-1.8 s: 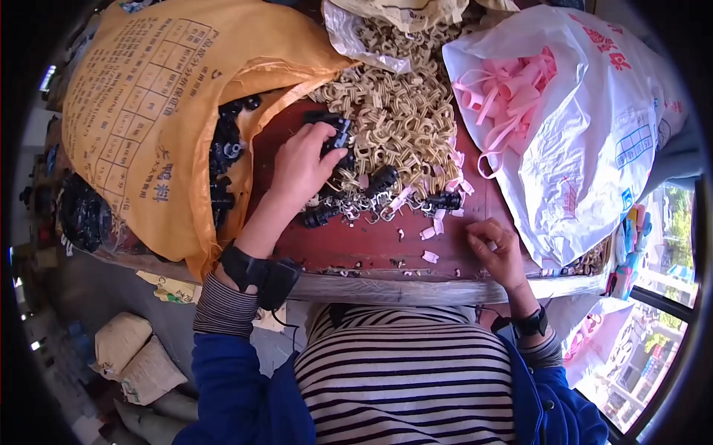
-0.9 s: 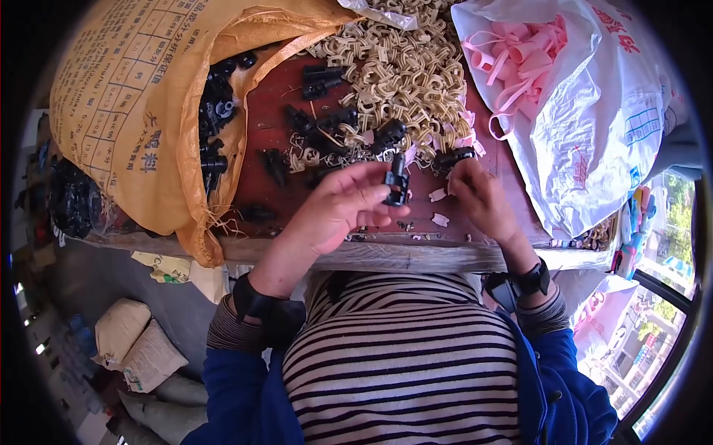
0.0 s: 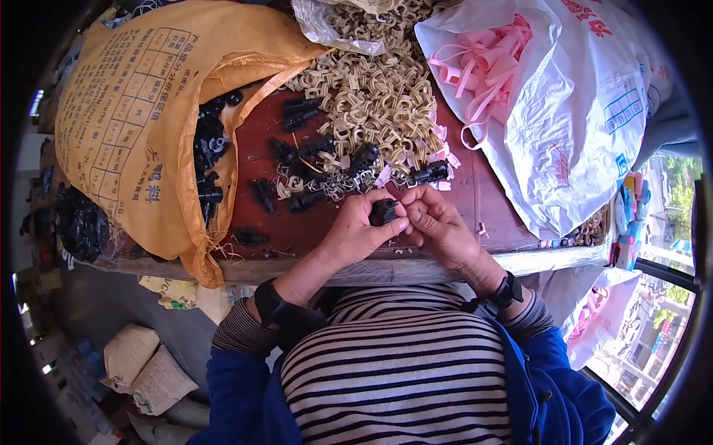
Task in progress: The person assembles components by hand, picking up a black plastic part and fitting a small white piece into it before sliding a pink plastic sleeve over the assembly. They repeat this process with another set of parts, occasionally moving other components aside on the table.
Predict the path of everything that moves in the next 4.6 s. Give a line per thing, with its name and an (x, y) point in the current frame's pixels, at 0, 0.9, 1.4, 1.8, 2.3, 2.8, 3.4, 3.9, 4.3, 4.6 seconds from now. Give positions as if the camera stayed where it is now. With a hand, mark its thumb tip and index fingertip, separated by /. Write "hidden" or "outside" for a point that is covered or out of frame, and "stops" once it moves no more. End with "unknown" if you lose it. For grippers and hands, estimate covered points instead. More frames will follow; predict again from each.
black plastic valve part: (383, 211) (378, 204) (382, 213) (377, 207) (383, 203) (344, 193) (342, 198) (362, 210) (370, 207) (369, 211)
left hand: (405, 221)/(401, 217) (401, 212)/(398, 207) (395, 216)/(393, 210) (396, 216)/(394, 214) (371, 194)/(391, 191) (329, 194)/(341, 184) (331, 204)/(341, 191) (348, 216)/(358, 204) (358, 218)/(366, 209) (358, 219)/(369, 214)
right hand: (414, 209)/(407, 201) (409, 208)/(405, 203) (405, 211)/(402, 204) (408, 214)/(405, 206) (405, 210)/(407, 194) (407, 217)/(408, 208) (379, 200)/(385, 195) (370, 228)/(372, 222) (378, 226)/(375, 219) (379, 227)/(374, 220)

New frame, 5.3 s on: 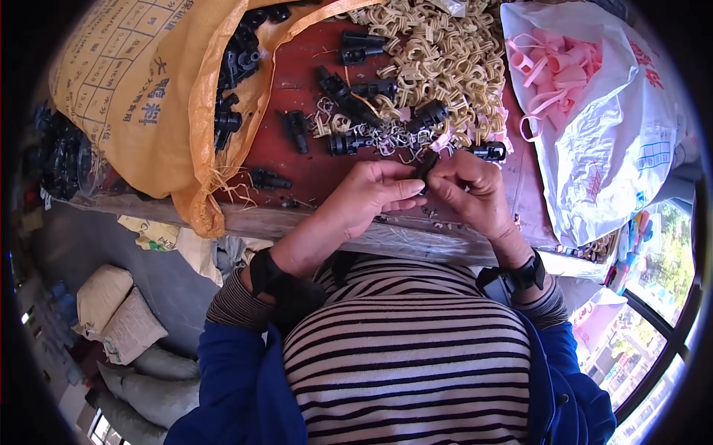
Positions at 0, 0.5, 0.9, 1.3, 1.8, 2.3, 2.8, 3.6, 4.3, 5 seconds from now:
black plastic valve part: (424, 171) (409, 164) (404, 157) (400, 152) (408, 155) (407, 157) (415, 168) (415, 166) (414, 159) (417, 161)
small metal spring: hidden hidden hidden (438, 138) (424, 164) (423, 175) (427, 172) (427, 176) (428, 170) (429, 169)
left hand: (416, 184)/(422, 176) (390, 174)/(399, 163) (385, 167)/(395, 156) (382, 164)/(390, 154) (389, 166)/(397, 151) (387, 169)/(400, 153) (395, 177)/(414, 171) (396, 171)/(414, 161) (398, 169)/(406, 154) (401, 169)/(414, 157)
right hand: (442, 184)/(441, 173) (434, 169)/(431, 150) (434, 145)/(437, 131) (436, 134)/(436, 133) (436, 159)/(423, 162) (435, 170)/(426, 173) (434, 175)/(427, 164) (437, 175)/(441, 170) (439, 167)/(440, 171) (438, 171)/(445, 168)

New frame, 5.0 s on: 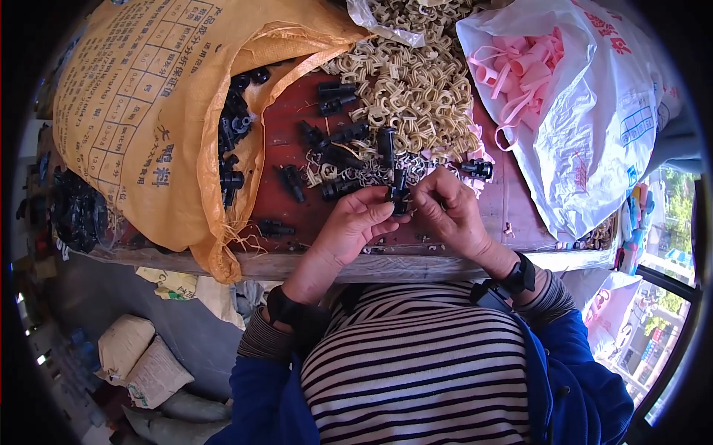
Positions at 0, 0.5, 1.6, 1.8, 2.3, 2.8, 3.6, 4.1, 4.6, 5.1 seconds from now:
black plastic valve part: (398, 195) (397, 195) (402, 199) (402, 199) (403, 200) (400, 206) (409, 207) (469, 208) (517, 219) (500, 206)
beige plastic clip: hidden hidden (449, 189) (448, 191) (405, 208) (400, 215) (408, 215) (466, 218) (512, 231) (494, 212)
small pale pink button piece: hidden hidden hidden hidden hidden hidden hidden (487, 222) (523, 223) (497, 210)
left hand: (385, 205)/(396, 191) (385, 204)/(394, 193) (394, 210)/(405, 200) (391, 211)/(401, 197) (391, 209)/(399, 196) (388, 209)/(397, 200) (398, 215)/(405, 204) (459, 216)/(464, 206) (509, 224)/(510, 218) (497, 205)/(497, 207)
right hand: (417, 200)/(423, 196) (408, 207)/(412, 203) (452, 192)/(455, 185) (450, 194)/(451, 193) (414, 206)/(412, 204) (402, 208)/(408, 202) (452, 216)/(455, 206) (498, 221)/(488, 210) (523, 232)/(524, 219) (533, 173)/(536, 155)

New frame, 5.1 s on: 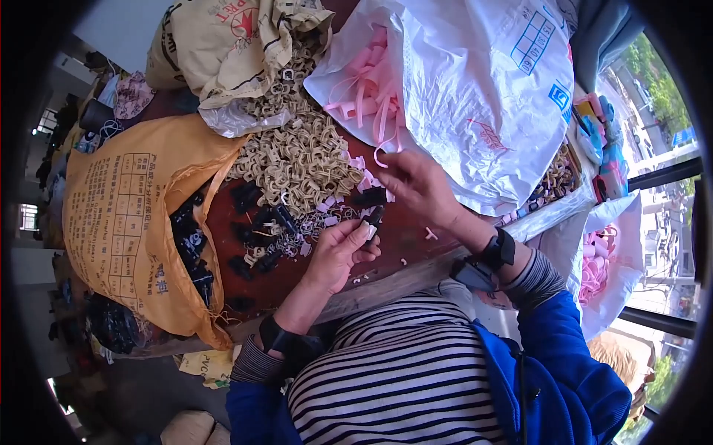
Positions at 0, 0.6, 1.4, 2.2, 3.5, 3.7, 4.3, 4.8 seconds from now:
black plastic valve part: (372, 225) (335, 233) (340, 256) (345, 280) (353, 292) (352, 294) hidden hidden
pink plastic sleeve with loop: hidden (407, 142) (399, 206) (366, 276) (365, 293) (362, 296) (407, 274) (590, 231)
beige plastic clip: (368, 234) (332, 241) (335, 265) (338, 283) hidden hidden hidden hidden
small pale pink button piece: (371, 230) (334, 239) (338, 263) (340, 280) hidden hidden hidden hidden
left hand: (363, 227)/(374, 226) (323, 240)/(333, 230) (332, 263)/(336, 246) (335, 283)/(342, 269) (344, 284)/(346, 252) (342, 287)/(346, 254) (341, 286)/(350, 260) (348, 226)/(347, 220)
right hand: (385, 180)/(385, 162) (416, 140)/(409, 123) (409, 218)/(405, 196) (365, 276)/(361, 259) (361, 325)/(322, 275) (358, 324)/(317, 279) (409, 275)/(399, 246) (583, 226)/(594, 214)

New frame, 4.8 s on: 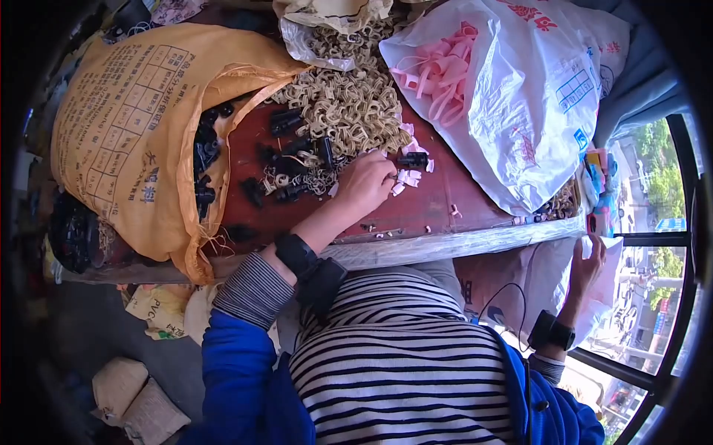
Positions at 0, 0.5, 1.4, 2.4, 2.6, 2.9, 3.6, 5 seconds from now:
black plastic valve part: (292, 192) (292, 192) (310, 185) (360, 201) (361, 212) (367, 213) (336, 203) (336, 180)
left hand: (391, 179)/(392, 174) (397, 180)/(395, 176) (332, 179)/(324, 167) (343, 204)/(356, 197) (350, 211)/(360, 202) (357, 220)/(365, 209) (319, 209)/(329, 203) (319, 186)/(324, 181)
right hand: (581, 242)/(591, 235) (449, 195)/(449, 186) (403, 190)/(400, 197) (373, 218)/(373, 208) (374, 222)/(371, 212) (370, 229)/(369, 217) (352, 184)/(349, 175) (350, 186)/(350, 190)

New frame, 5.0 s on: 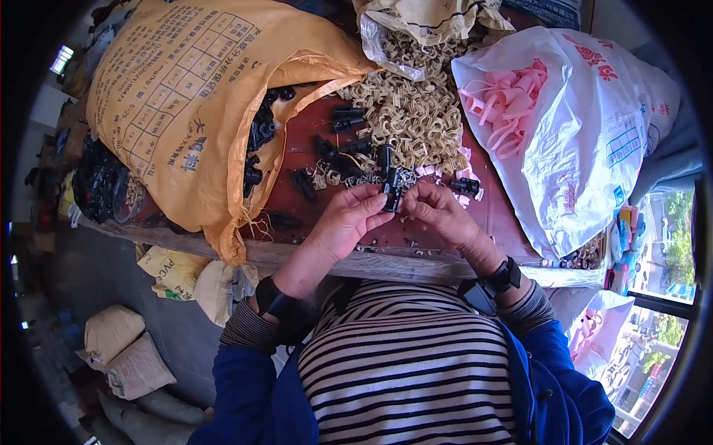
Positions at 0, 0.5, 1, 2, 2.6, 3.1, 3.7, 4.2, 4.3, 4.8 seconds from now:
right hand: (408, 203)/(406, 206) (400, 209)/(408, 197) (416, 196)/(420, 189) (417, 197)/(418, 201) (409, 204)/(407, 206) (404, 204)/(409, 202) (401, 212)/(405, 206) (401, 212)/(406, 206) (398, 213)/(405, 204) (411, 181)/(414, 164)

